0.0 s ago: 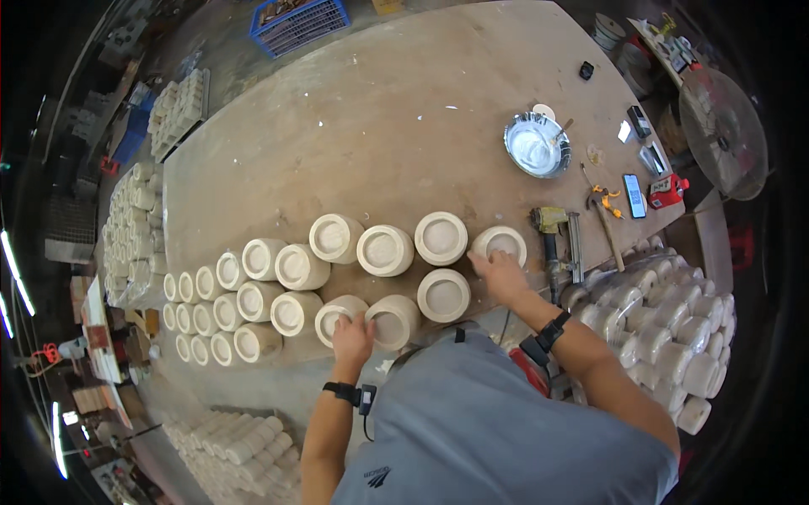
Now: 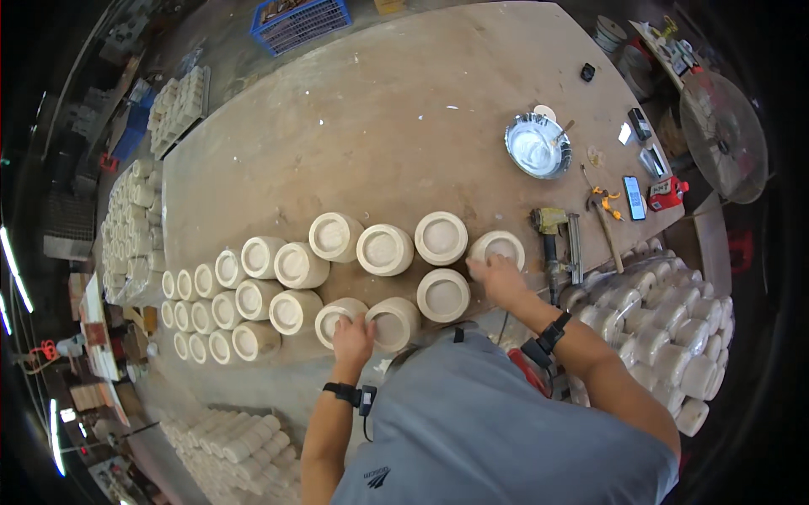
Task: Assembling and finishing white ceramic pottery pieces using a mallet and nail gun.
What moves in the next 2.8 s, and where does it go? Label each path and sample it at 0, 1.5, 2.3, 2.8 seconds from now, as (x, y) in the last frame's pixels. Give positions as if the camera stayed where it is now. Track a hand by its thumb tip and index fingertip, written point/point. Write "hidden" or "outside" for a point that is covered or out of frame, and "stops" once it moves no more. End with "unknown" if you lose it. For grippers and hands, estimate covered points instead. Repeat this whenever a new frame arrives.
white ceramic pot: (497, 254) (419, 323) (257, 404) (257, 454)
white ceramic pot: (444, 295) (448, 365) (305, 417) (289, 468)
white ceramic pot: (393, 323) (343, 425) (379, 487) outside
white ceramic pot: (340, 322) hidden outside outside
left hand: (374, 325)/(363, 318) (330, 448)/(339, 438) (384, 500)/(386, 502) outside
right hand: (483, 282)/(470, 262) (445, 326)/(443, 325) (272, 404)/(277, 405) (277, 467)/(273, 459)

